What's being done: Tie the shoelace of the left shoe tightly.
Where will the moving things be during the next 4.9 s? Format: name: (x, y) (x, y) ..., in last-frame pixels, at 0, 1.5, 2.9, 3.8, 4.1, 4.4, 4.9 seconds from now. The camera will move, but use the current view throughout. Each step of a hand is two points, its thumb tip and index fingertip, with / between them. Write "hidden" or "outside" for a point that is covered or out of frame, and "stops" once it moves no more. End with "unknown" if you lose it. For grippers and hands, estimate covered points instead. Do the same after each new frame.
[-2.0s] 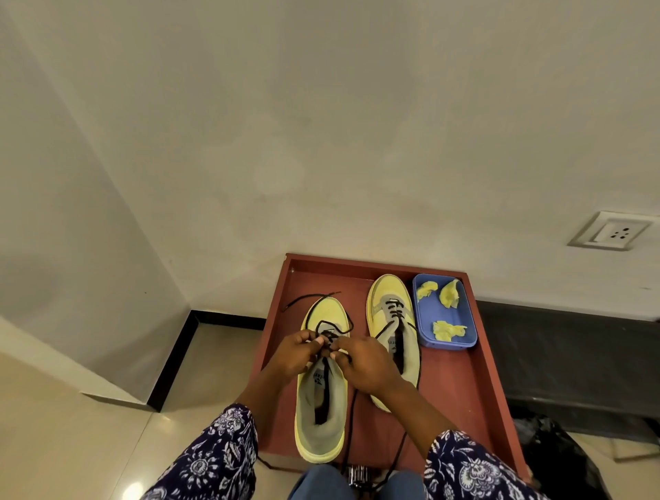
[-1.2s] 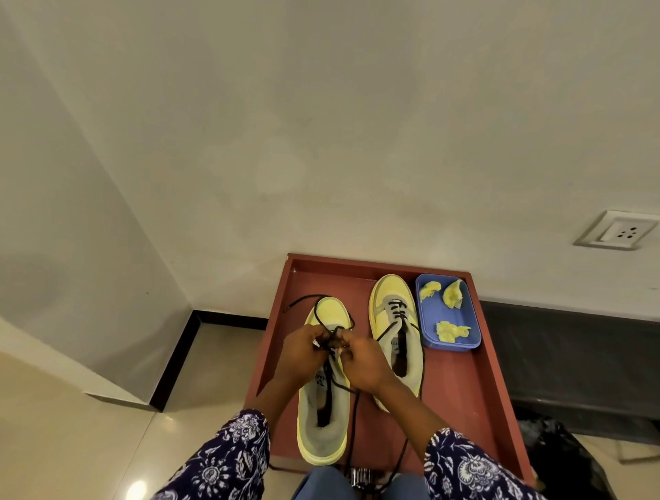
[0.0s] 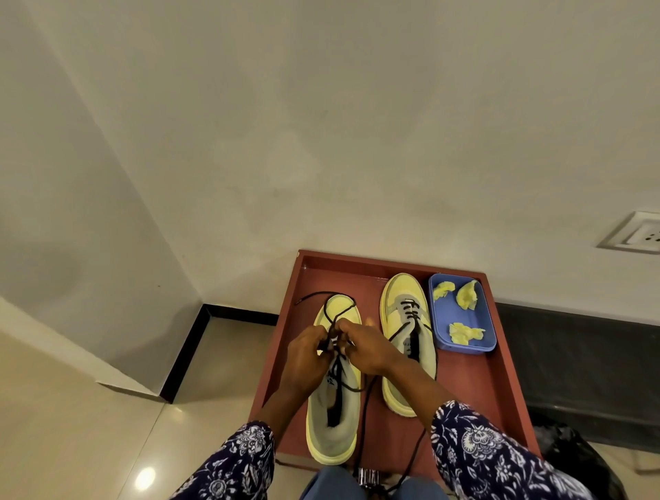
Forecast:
black shoelace: (334, 338) (340, 344) (341, 347) (338, 350) stops
left hand: (327, 348)/(328, 349) (333, 351)/(321, 356) (330, 354)/(314, 359) (327, 355)/(317, 357) (327, 353)/(315, 345) (319, 357)/(303, 347) (325, 357)/(328, 348)
right hand: (347, 343)/(333, 337) (354, 338)/(354, 330) (375, 329)/(367, 336) (353, 360)/(348, 359) (361, 348)/(359, 346) (373, 353)/(372, 351) (355, 353)/(348, 343)

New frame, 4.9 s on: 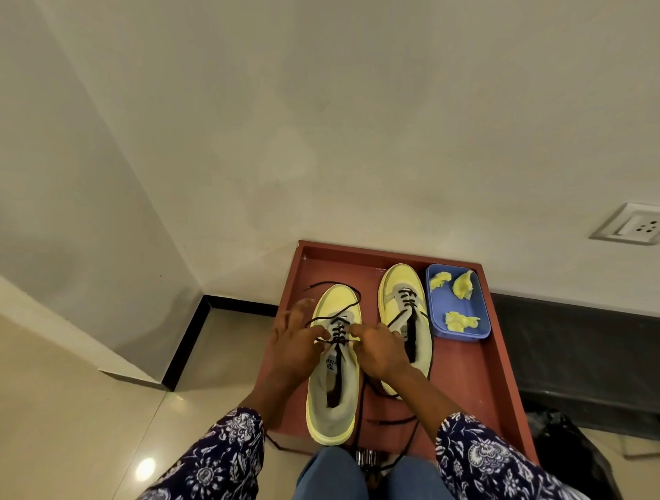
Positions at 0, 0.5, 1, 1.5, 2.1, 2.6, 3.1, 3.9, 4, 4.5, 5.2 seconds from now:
left hand: (325, 342)/(327, 334) (327, 334)/(327, 336) (324, 339)/(322, 343) (323, 341)/(319, 344) (330, 336)/(319, 354) (324, 323)/(331, 332) (330, 328)/(338, 321) (337, 329)/(342, 328) (336, 326)/(342, 328) (333, 324)/(335, 328) (338, 333)/(338, 327)
right hand: (354, 339)/(347, 329) (351, 340)/(354, 335) (357, 341)/(355, 327) (360, 343)/(359, 334) (345, 343)/(356, 361) (348, 323)/(342, 336) (347, 334)/(333, 329) (339, 330)/(340, 329) (339, 331)/(340, 331) (338, 335)/(340, 330) (346, 332)/(343, 326)

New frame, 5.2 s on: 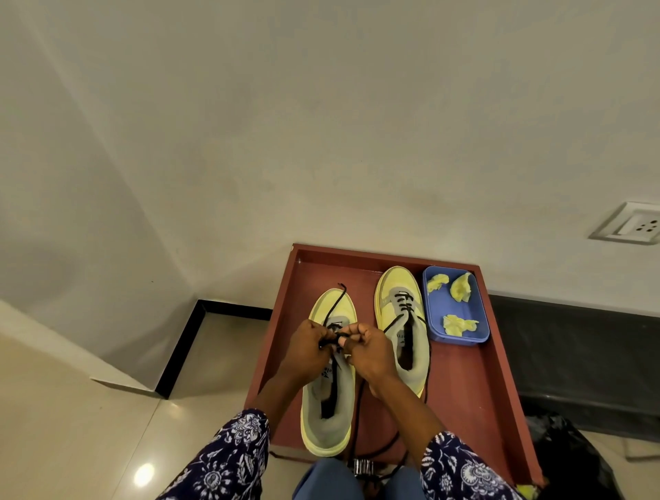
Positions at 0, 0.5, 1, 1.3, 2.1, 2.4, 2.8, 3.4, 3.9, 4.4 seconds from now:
left hand: (332, 340)/(333, 333) (335, 340)/(334, 354) (333, 343)/(331, 346) (328, 342)/(326, 338) (319, 348)/(326, 342) (312, 346)/(318, 342) (303, 345)/(310, 344) (302, 347)/(311, 347) (300, 340)/(302, 335) (309, 339)/(310, 335)
right hand: (340, 339)/(337, 333) (339, 337)/(336, 331) (341, 340)/(337, 334) (339, 339)/(336, 336) (346, 344)/(342, 340) (353, 338)/(349, 347) (366, 345)/(354, 344) (364, 334)/(359, 336) (360, 328)/(364, 338) (360, 331)/(361, 347)

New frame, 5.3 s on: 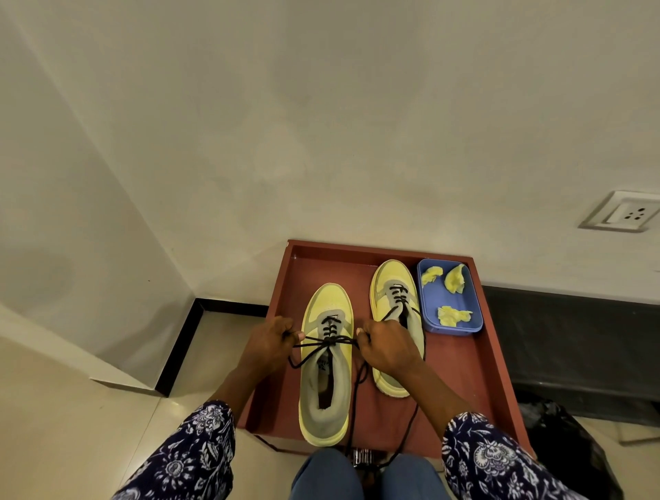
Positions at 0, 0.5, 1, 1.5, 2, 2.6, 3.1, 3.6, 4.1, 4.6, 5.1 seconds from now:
yellow and grey sneaker: (326, 364) (326, 364) (326, 364) (326, 364) (326, 364) (326, 364) (325, 365) (322, 360) (307, 325) (305, 317) (308, 317)
black shoelace: (329, 340) (330, 340) (330, 341) (329, 340) (327, 340) (329, 341) (311, 292) stops
left hand: (301, 331)/(286, 342) (300, 333)/(286, 345) (298, 334)/(285, 346) (294, 334)/(295, 341) (316, 348)/(321, 340) (304, 350)/(312, 343) (322, 364)/(314, 359) (305, 360)/(306, 366) (288, 322)/(292, 331) (289, 315)/(289, 322) (290, 313)/(286, 308)
right hand: (361, 327)/(368, 335) (365, 333)/(373, 344) (363, 331)/(369, 340) (364, 334)/(365, 326) (339, 341)/(328, 323) (342, 356)/(340, 335) (334, 357)/(340, 353) (335, 367)/(345, 351) (325, 325)/(329, 321) (315, 319)/(321, 320) (336, 316)/(340, 313)

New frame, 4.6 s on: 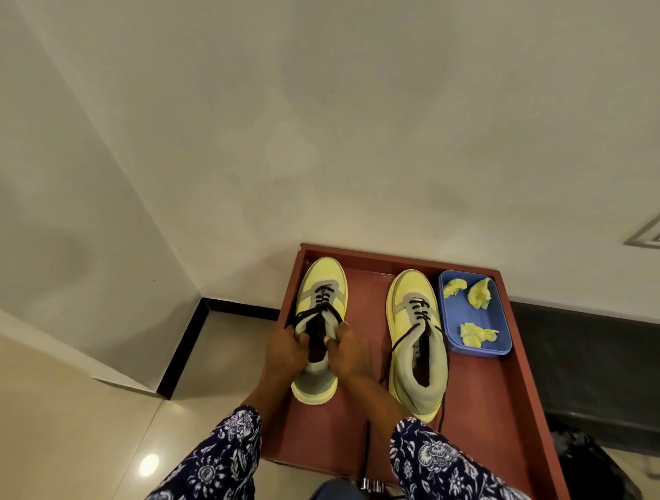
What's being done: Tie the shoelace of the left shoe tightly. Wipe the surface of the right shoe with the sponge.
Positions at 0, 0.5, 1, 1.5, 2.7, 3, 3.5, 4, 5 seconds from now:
yellow and grey sneaker: (418, 344) (418, 344) (418, 344) (418, 346) (400, 373) stops
yellow sponge piece: (477, 334) (477, 334) (477, 334) (477, 334) (477, 334) (477, 334) (467, 329) (468, 318) (431, 370)
left hand: (300, 327)/(300, 335) (302, 327)/(298, 321) (399, 346)/(388, 357) (405, 355)/(400, 350) (400, 367)/(386, 355) (446, 342)/(446, 325) (463, 351)/(461, 332) (455, 325)/(455, 318) (408, 374)/(404, 378)
right hand: (328, 334)/(334, 334) (351, 332)/(355, 328) (440, 337)/(443, 324) (432, 358)/(434, 344) (418, 371)/(424, 358) (457, 342)/(465, 332) (470, 335)/(470, 338) (481, 317)/(478, 320) (434, 371)/(435, 359)

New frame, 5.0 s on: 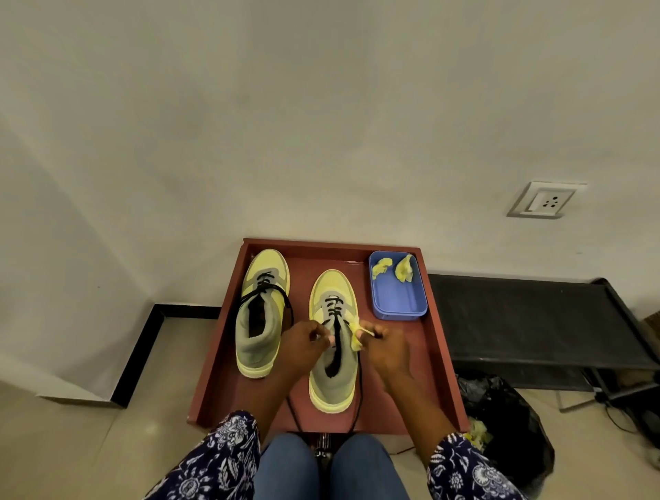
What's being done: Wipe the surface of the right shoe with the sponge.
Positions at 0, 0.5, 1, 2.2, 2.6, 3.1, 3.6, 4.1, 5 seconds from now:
yellow sponge piece: (358, 334) (354, 382) (352, 382) (351, 389) (355, 356) (355, 366) (357, 350) (355, 376) (339, 405)
left hand: (333, 335)/(329, 339) (336, 385)/(333, 376) (328, 375)/(326, 388) (324, 372)/(330, 373) (323, 371)/(329, 374) (324, 372)/(334, 371) (323, 372)/(333, 372) (327, 374)/(333, 374) (329, 373)/(333, 368)
right hand: (357, 332)/(360, 323) (349, 394)/(354, 382) (347, 391)/(353, 381) (352, 391)/(352, 381) (357, 362)/(354, 347) (356, 369)/(355, 358) (359, 361)/(354, 346) (356, 378)/(347, 363) (345, 406)/(337, 402)

